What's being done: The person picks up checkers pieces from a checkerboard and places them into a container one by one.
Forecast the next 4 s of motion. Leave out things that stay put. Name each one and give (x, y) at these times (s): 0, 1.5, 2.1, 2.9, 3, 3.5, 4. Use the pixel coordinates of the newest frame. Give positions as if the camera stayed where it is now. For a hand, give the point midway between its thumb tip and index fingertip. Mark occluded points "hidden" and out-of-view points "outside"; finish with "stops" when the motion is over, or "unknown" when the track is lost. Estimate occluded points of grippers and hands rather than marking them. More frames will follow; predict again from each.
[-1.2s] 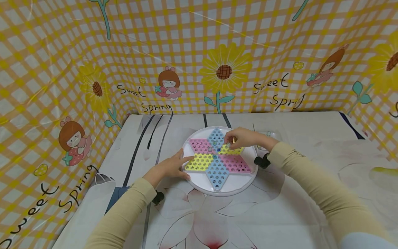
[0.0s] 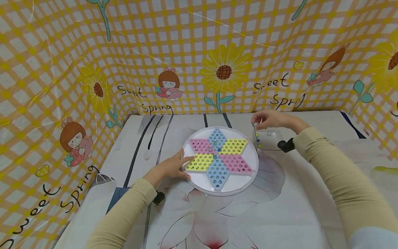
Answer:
right hand: (263, 127) (278, 127) (269, 127) (235, 143) (232, 145) (226, 156) (225, 158)

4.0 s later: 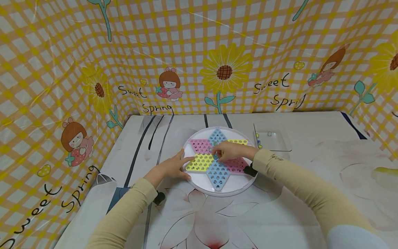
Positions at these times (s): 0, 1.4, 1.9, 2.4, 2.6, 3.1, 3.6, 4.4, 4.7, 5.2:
light blue glass marble: (215, 157) (218, 154) (221, 149) (226, 145) (227, 143) (233, 138) (240, 134) (252, 128) (257, 127) (262, 128)
right hand: (225, 159) (229, 155) (232, 151) (236, 146) (238, 145) (244, 140) (250, 136) (261, 130) (265, 129) (270, 129)

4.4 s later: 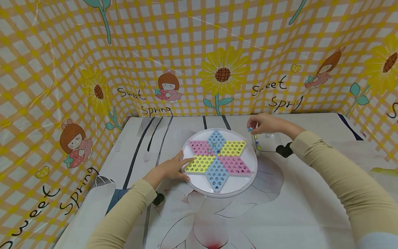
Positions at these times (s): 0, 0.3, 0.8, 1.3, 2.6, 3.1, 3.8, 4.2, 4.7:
light blue glass marble: (250, 129) (255, 129) (260, 129) (263, 132) hidden (272, 134) stops
right hand: (259, 131) (263, 130) (268, 130) (272, 133) (250, 136) (238, 143) (230, 149) (229, 151) (229, 152)

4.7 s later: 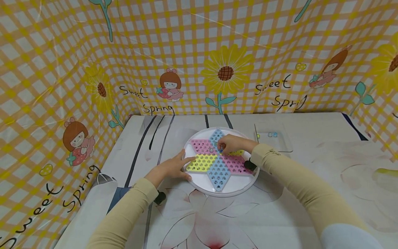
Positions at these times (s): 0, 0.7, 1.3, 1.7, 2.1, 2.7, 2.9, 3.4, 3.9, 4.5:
dark blue glass marble: (221, 150) (223, 147) (232, 139) (239, 135) (243, 135) (255, 129) (257, 129) (265, 130) (271, 130) (274, 131)
right hand: (231, 152) (233, 149) (242, 141) (248, 136) (253, 136) (262, 131) (265, 131) (272, 131) (278, 132) (281, 133)

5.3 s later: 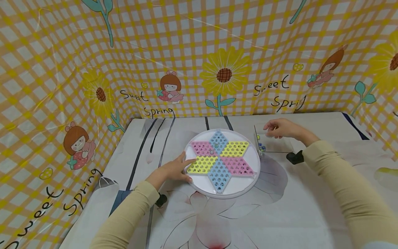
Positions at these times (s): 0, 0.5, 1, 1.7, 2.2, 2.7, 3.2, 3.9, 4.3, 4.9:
clear glass marble: (212, 152) (212, 152) (212, 152) (212, 152) (212, 152) (212, 152) (212, 151) (212, 150) (214, 147) (221, 140)
right hand: (273, 132) (254, 133) (239, 138) (225, 145) (222, 152) (221, 154) (221, 153) (222, 149) (224, 146) (231, 140)

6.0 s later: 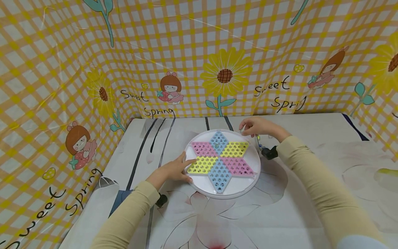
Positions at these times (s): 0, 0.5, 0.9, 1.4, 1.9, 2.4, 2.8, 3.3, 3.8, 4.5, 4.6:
clear glass marble: (241, 131) (253, 129) (259, 129) (270, 129) (276, 132) (270, 145) hidden hidden hidden hidden hidden
right hand: (251, 132) (261, 130) (268, 130) (277, 130) (283, 133) (283, 133) (273, 130) (258, 129) (241, 134) (225, 142) (224, 143)

